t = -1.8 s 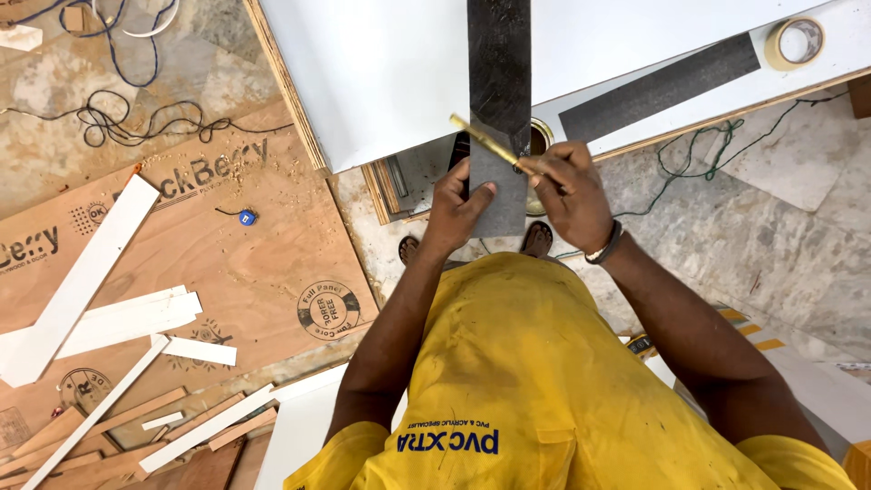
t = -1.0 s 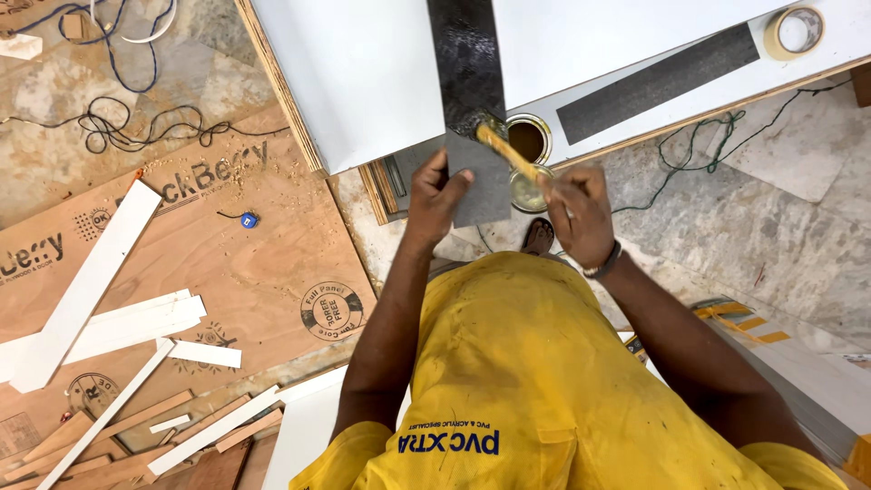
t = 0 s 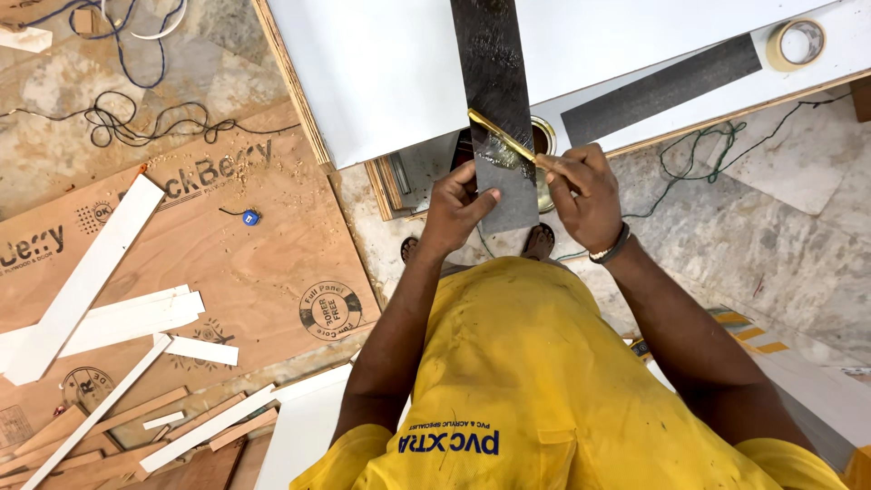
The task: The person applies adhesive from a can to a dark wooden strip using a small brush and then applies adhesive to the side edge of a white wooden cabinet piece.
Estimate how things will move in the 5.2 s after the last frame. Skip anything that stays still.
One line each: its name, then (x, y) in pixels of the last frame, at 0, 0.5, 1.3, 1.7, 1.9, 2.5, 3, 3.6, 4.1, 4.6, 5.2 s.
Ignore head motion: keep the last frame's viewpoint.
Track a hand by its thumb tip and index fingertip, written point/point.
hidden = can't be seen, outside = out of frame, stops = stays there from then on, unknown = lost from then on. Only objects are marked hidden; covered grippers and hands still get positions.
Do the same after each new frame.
dark laminate strip: (495, 84) (477, 82) (509, 73) (455, 28) (500, 55) (498, 117) (463, 141) (491, 161) (462, 164) (446, 158) (467, 164)
thin wooden glue brush: (514, 144) (527, 170) (516, 162) (552, 211) (589, 162) (562, 218) (559, 210) (534, 249) (535, 258) (517, 275) (527, 249)
left hand: (498, 193)/(500, 169) (479, 181)/(480, 157) (481, 179)/(483, 160) (455, 158)/(453, 149) (488, 161)/(484, 153) (461, 121)/(505, 126) (431, 121)/(499, 120) (465, 163)/(523, 156) (440, 174)/(492, 160) (435, 174)/(482, 158) (450, 177)/(495, 161)
right hand: (545, 177)/(536, 164) (557, 201)/(552, 184) (545, 205)/(541, 187) (564, 244)/(568, 224) (562, 211)/(560, 191) (532, 252)/(526, 241) (567, 254)/(541, 239) (565, 272)/(557, 253) (562, 286)/(555, 269) (548, 290)/(540, 275) (557, 273)/(553, 258)

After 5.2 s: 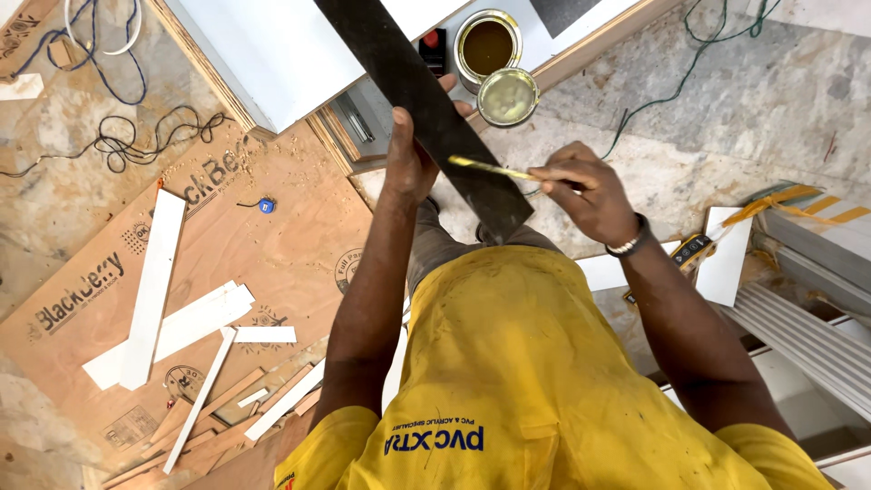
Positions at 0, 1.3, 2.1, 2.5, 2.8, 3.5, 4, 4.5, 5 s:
dark laminate strip: (411, 93) (382, 83) (396, 94) (399, 82) (367, 82) (487, 98) (570, 124) (564, 96) (569, 38)
thin wooden glue brush: (504, 171) (495, 216) (540, 213) (515, 168) (513, 189) (621, 124) (642, 166) (620, 125) (610, 77)
left hand: (390, 112)/(446, 81) (358, 106)/(412, 75) (357, 102)/(411, 71) (381, 103)/(422, 65) (376, 107)/(401, 67) (448, 125)/(518, 107) (528, 110)/(595, 126) (512, 94)/(585, 108) (465, 160)/(463, 151)
right hand: (542, 191)/(534, 175) (545, 216)/(531, 206) (575, 216)/(569, 201) (556, 190)/(547, 173) (551, 208)/(543, 193) (620, 172)/(589, 161) (612, 213)/(584, 199) (587, 172)/(580, 162) (588, 121)/(584, 112)

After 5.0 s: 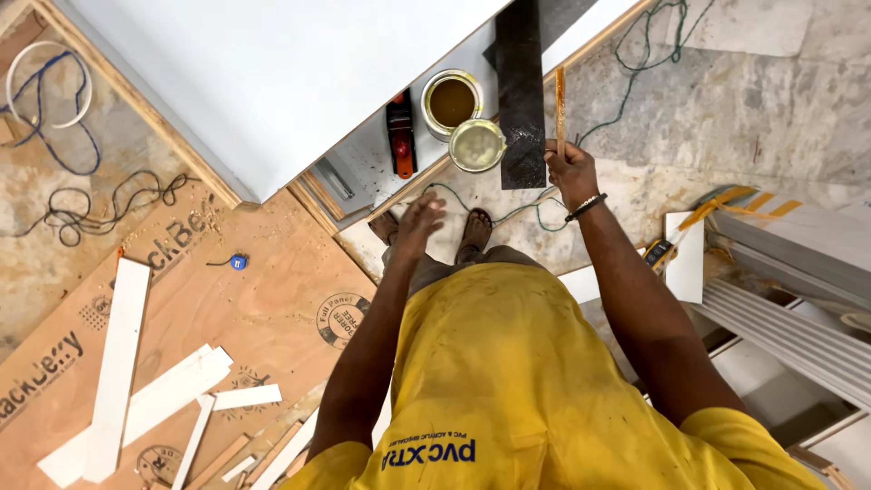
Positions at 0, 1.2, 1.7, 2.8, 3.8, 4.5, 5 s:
dark laminate strip: (520, 84) (488, 87) (488, 87) (488, 87) hidden hidden hidden
thin wooden glue brush: (561, 114) (517, 55) (554, 86) (108, 276) outside (60, 156) (67, 145)
open adhesive can with attached lid: (452, 102) (450, 109) (439, 179) (10, 287) outside outside outside
left hand: (440, 202)/(436, 193) (479, 135)/(426, 88) (486, 207)/(417, 148) (142, 293)/(52, 231) outside outside/(2, 50) outside/(24, 40)
right hand: (547, 154)/(543, 146) (512, 105)/(504, 102) (528, 146)/(521, 144) (133, 287)/(132, 258) (15, 145)/(28, 127) (50, 207)/(68, 191) (26, 185)/(45, 169)

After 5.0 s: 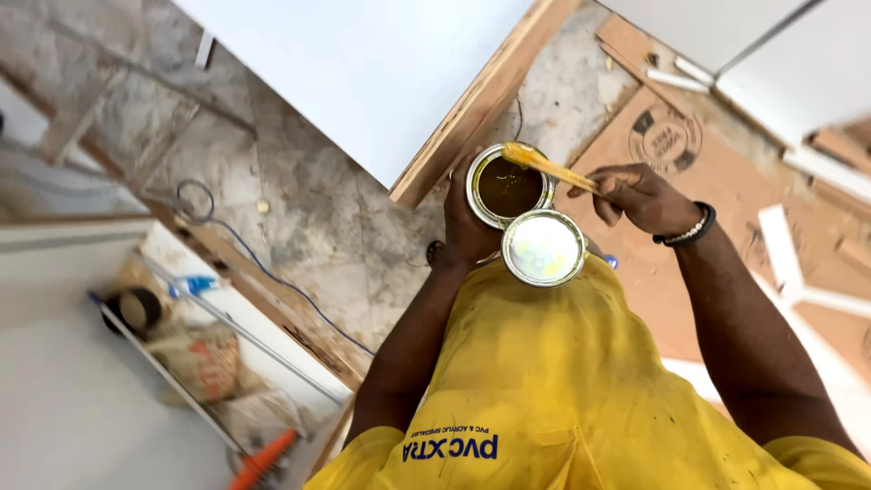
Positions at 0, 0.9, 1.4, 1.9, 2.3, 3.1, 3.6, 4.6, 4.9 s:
thin wooden glue brush: (555, 170) (604, 78) (546, 40) (529, 53) (517, 87) (543, 47) (560, 26) outside outside
open adhesive can with attached lid: (510, 186) (553, 128) (498, 152) (520, 144) (521, 143) (520, 149) (520, 148) (530, 149) (531, 151)
left hand: (534, 212)/(477, 151) (584, 147)/(513, 98) (526, 166)/(462, 121) (542, 160)/(484, 111) (550, 166)/(489, 112) (548, 170)/(487, 118) (550, 172)/(487, 115) (561, 178)/(499, 113) (560, 180)/(498, 115)
right hand: (605, 183)/(580, 199) (628, 106)/(598, 120) (541, 73)/(533, 63) (539, 81)/(516, 85) (535, 102)/(518, 117) (550, 72)/(535, 86) (553, 63)/(539, 73) (582, 19)/(568, 32) (579, 19)/(564, 33)

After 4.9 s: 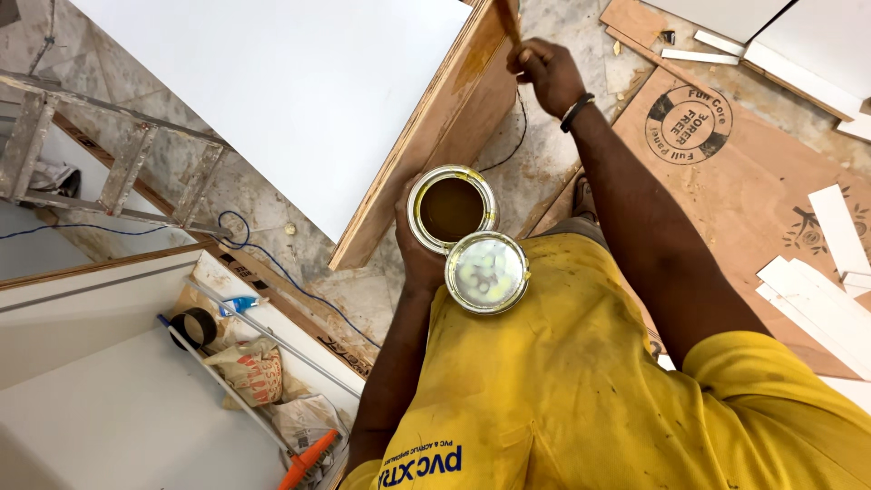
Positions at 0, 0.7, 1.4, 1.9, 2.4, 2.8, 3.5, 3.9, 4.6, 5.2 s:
thin wooden glue brush: (510, 24) (504, 58) (513, 80) (511, 61) (485, 72) (455, 136) (493, 64) (479, 73) (473, 80) (457, 115)
open adhesive can with attached lid: (452, 210) (449, 208) (448, 209) (445, 214) (446, 215) (450, 218) (439, 226) (437, 226) (411, 260) (411, 281)
left hand: (484, 235)/(416, 178) (481, 230)/(417, 178) (480, 232)/(416, 180) (475, 236)/(411, 185) (476, 239)/(411, 186) (478, 243)/(416, 188) (469, 250)/(405, 197) (466, 251)/(402, 195) (439, 281)/(378, 226) (436, 309)/(384, 247)
right hand: (519, 51)/(510, 63) (505, 85)/(494, 95) (510, 116)/(502, 120) (485, 101)/(477, 99) (470, 112)/(468, 117) (467, 156)/(468, 145) (485, 103)/(480, 101) (471, 120)/(466, 117) (463, 131)/(459, 126) (450, 147)/(454, 140)

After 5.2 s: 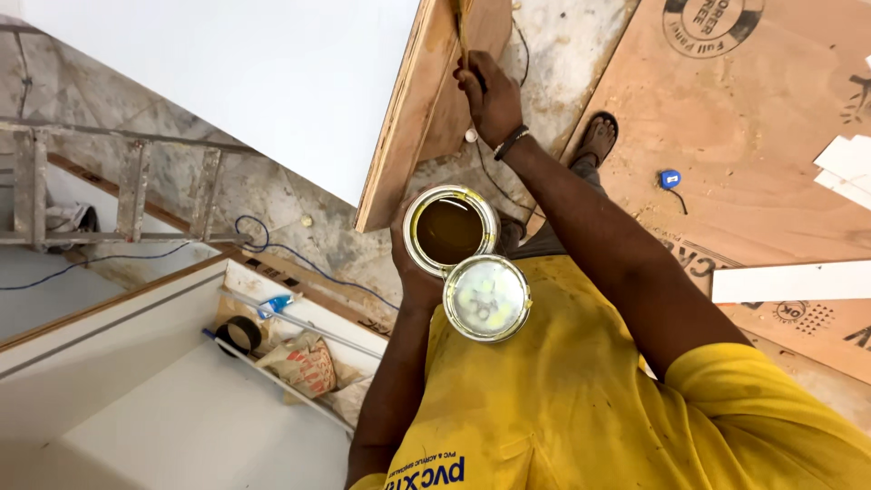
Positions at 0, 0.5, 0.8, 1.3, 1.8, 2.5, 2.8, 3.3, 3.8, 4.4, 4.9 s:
thin wooden glue brush: (463, 33) (490, 45) (470, 25) (455, 57) (446, 82) (445, 109) (533, 154) (497, 270) (506, 260) (507, 228) (481, 169)
open adhesive can with attached lid: (450, 230) (442, 234) (437, 239) (430, 246) (417, 256) (418, 272) (452, 272) (451, 271) (452, 264) (445, 243) (412, 252)
left hand: (484, 255)/(414, 198) (477, 258)/(409, 201) (471, 263)/(402, 205) (463, 271)/(395, 212) (451, 282)/(384, 225) (451, 288)/(384, 253) (486, 286)/(411, 252) (478, 303)/(423, 233) (476, 297)/(425, 227) (479, 268)/(408, 209) (450, 282)/(373, 222)
right hand: (462, 73)/(464, 65) (487, 93)/(486, 87) (467, 70)/(459, 70) (450, 118)/(447, 113) (444, 123)/(448, 118) (462, 151)/(468, 141) (583, 171)/(570, 167) (555, 278)/(553, 255) (555, 282)/(553, 262) (566, 241)/(553, 248) (524, 188)/(505, 226)

